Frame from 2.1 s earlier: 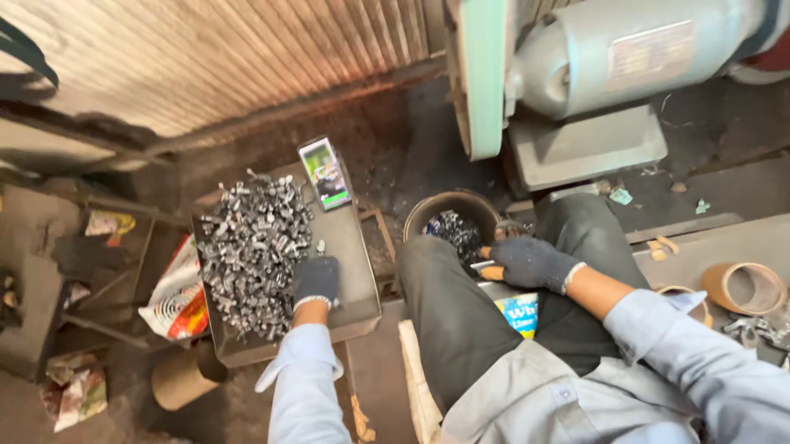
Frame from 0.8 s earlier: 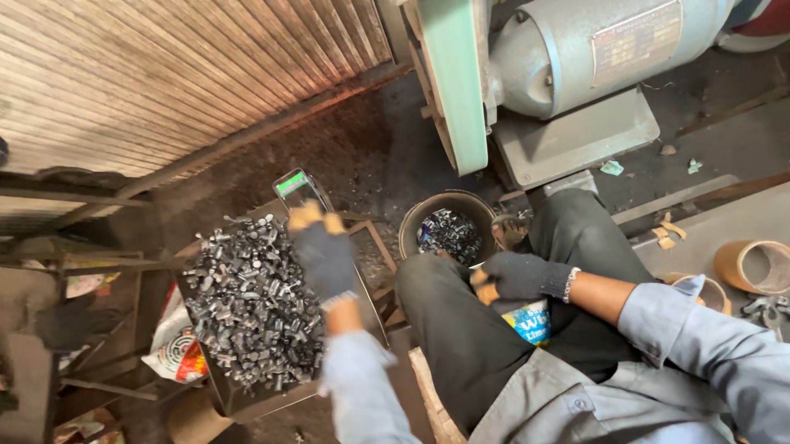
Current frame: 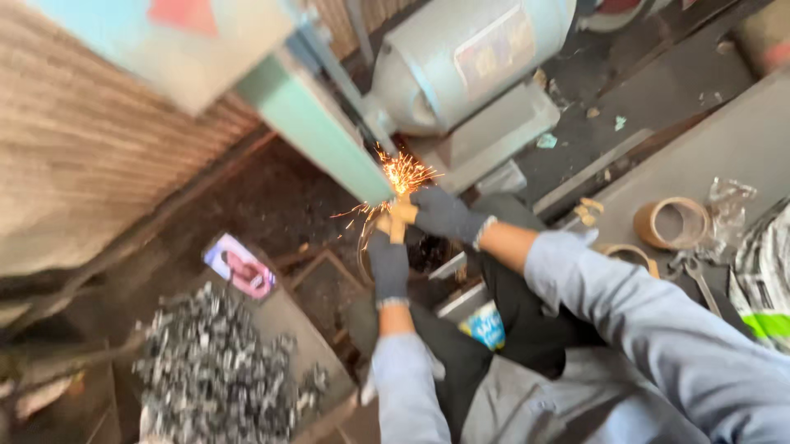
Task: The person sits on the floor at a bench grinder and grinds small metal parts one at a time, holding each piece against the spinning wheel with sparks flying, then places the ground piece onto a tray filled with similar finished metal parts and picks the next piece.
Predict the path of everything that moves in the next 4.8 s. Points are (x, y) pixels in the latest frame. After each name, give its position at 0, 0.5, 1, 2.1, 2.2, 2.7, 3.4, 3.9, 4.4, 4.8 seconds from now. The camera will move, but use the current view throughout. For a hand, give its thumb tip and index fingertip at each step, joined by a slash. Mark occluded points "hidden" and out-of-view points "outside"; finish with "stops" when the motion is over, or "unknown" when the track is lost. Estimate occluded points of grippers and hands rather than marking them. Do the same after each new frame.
small shiny metal part: (397, 200) (397, 220) (394, 207) (406, 211) (405, 227) (399, 198) (421, 225) (396, 203) (404, 219) hidden
left hand: (397, 216)/(396, 207) (401, 225)/(398, 213) (396, 220)/(394, 207) (411, 229)/(395, 214) (411, 232)/(399, 216) (393, 209)/(402, 202) (419, 235)/(419, 226) (397, 213)/(403, 216) (357, 263)/(343, 256) (309, 312)/(295, 306)
right hand: (394, 213)/(392, 213) (408, 224)/(399, 210) (395, 208)/(396, 203) (415, 218)/(405, 204) (418, 228)/(411, 214) (407, 200)/(408, 201) (432, 228)/(432, 237) (405, 205)/(409, 206) (425, 218)/(428, 199) (403, 293)/(391, 272)

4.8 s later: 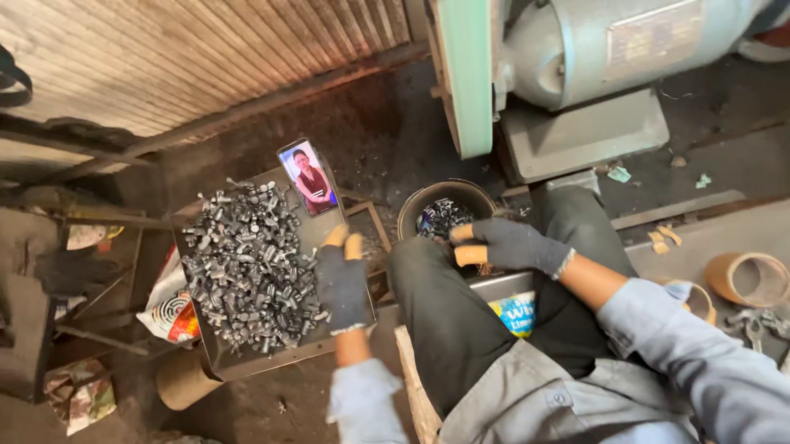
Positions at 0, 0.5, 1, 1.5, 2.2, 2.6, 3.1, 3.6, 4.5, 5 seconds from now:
small shiny metal part: hidden (499, 218) (465, 174) (481, 173) (480, 182) (472, 167) (483, 189) (475, 164) (489, 186) (487, 167)
left hand: (357, 241)/(346, 232) (510, 232)/(506, 220) (469, 183)/(474, 177) (475, 188)/(474, 175) (474, 187)/(473, 175) (476, 178)/(479, 177) (486, 198)/(480, 185) (469, 172)/(478, 170) (482, 200)/(484, 187) (480, 175)/(487, 179)
right hand: (455, 253)/(448, 232) (505, 226)/(496, 225) (469, 175)/(479, 178) (497, 185)/(476, 189) (494, 185)/(488, 164) (477, 170)/(480, 173) (496, 189)/(492, 170) (484, 169)/(482, 169) (498, 193)/(494, 204) (495, 166)/(492, 169)

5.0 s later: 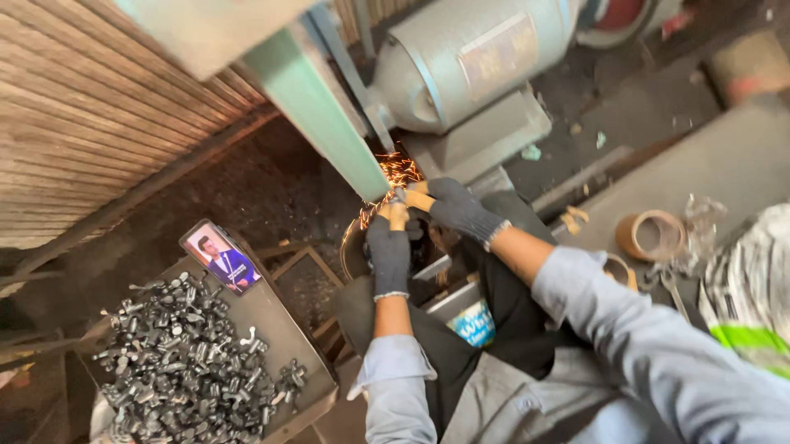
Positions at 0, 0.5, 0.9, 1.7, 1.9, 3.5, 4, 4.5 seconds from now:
small shiny metal part: (399, 195) (400, 223) hidden hidden hidden hidden hidden hidden
left hand: (395, 203)/(403, 204) (386, 230)/(374, 221) (447, 265)/(430, 246) (276, 311)/(270, 303) (257, 321)/(246, 313) (293, 332)/(289, 325) (292, 334)/(291, 328) (289, 317)/(289, 313)
right hand: (404, 193)/(404, 195) (447, 285)/(450, 270) (489, 323)/(479, 315) (482, 341)/(475, 330) (468, 338)/(458, 326) (435, 325)/(419, 301) (439, 317)/(429, 295) unknown

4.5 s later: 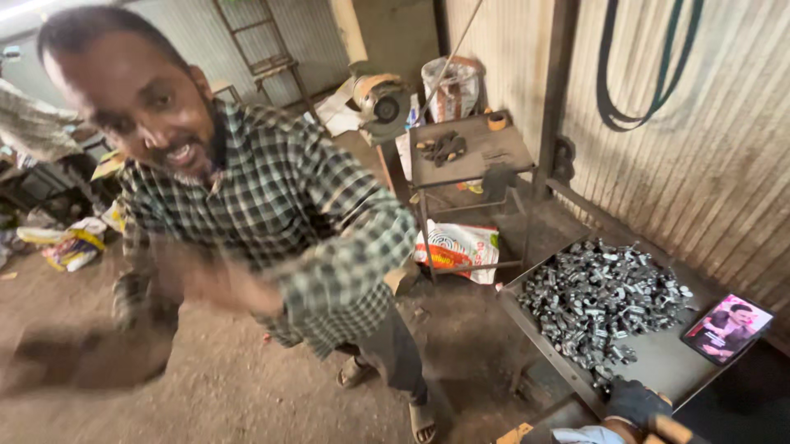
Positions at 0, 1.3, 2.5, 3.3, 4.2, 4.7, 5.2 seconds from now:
left hand: (668, 405)/(664, 404) (660, 398)/(651, 397) outside outside outside outside outside

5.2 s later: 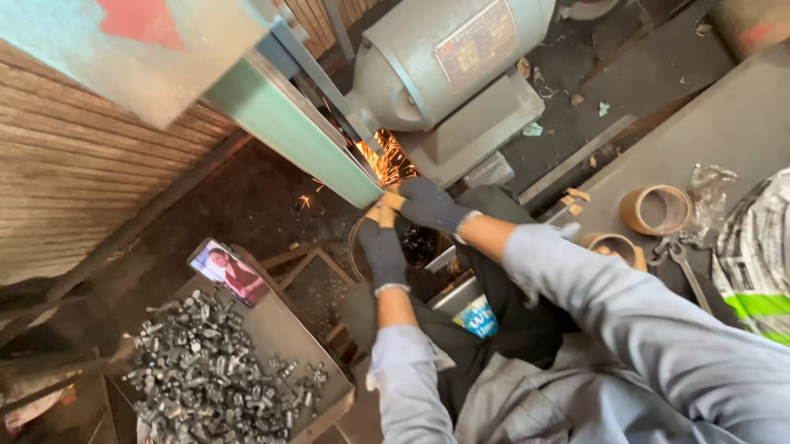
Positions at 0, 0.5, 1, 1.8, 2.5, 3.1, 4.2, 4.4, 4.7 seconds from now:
small shiny metal part: (379, 200) (398, 223) (388, 190) (418, 225) (386, 196) (385, 231) hidden hidden hidden
left hand: (387, 209)/(388, 201) (404, 225)/(392, 212) (385, 199)/(393, 192) (415, 236)/(405, 225) (387, 208)/(394, 208) (321, 296)/(312, 292) (414, 250)/(398, 233) (423, 252)/(410, 233) (428, 249)/(419, 237)
right hand: (387, 200)/(392, 199) (409, 225)/(397, 202) (391, 193)/(391, 194) (434, 227)/(424, 225) (394, 196)/(397, 203) (414, 228)/(412, 204) (422, 241)/(415, 244) stops

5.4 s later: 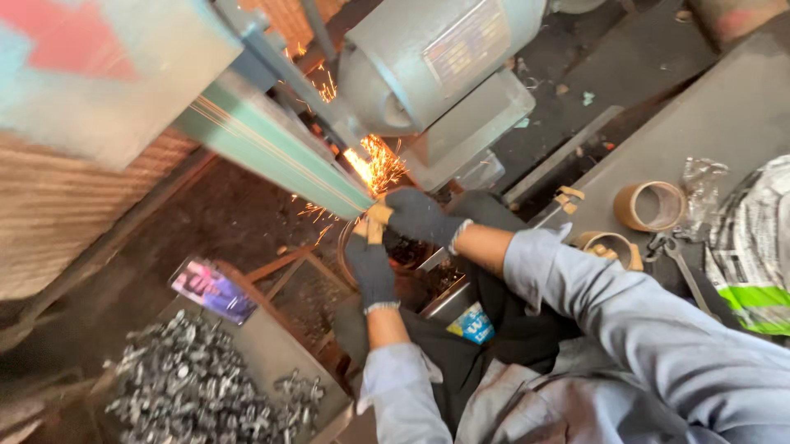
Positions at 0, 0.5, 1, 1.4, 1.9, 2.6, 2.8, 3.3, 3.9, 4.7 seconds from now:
small shiny metal part: (372, 207) (369, 215) (375, 191) (387, 215) (384, 196) (399, 225) (385, 214) (384, 193) hidden hidden
left hand: (374, 224)/(376, 219) (374, 226)/(368, 214) (384, 213)/(384, 204) (393, 223)/(390, 211) (377, 204)/(383, 195) (397, 237)/(398, 227) (386, 228)/(384, 219) (382, 206)/(390, 204) (287, 356)/(274, 360) (416, 262)/(397, 246)
right hand: (372, 213)/(379, 214) (380, 224)/(371, 225) (386, 198)/(389, 195) (400, 216)/(394, 199) (387, 199)/(388, 199) (409, 228)/(405, 235) (396, 211)/(397, 220) (393, 195)/(393, 197) (413, 286)/(403, 262) (423, 253)/(412, 249)

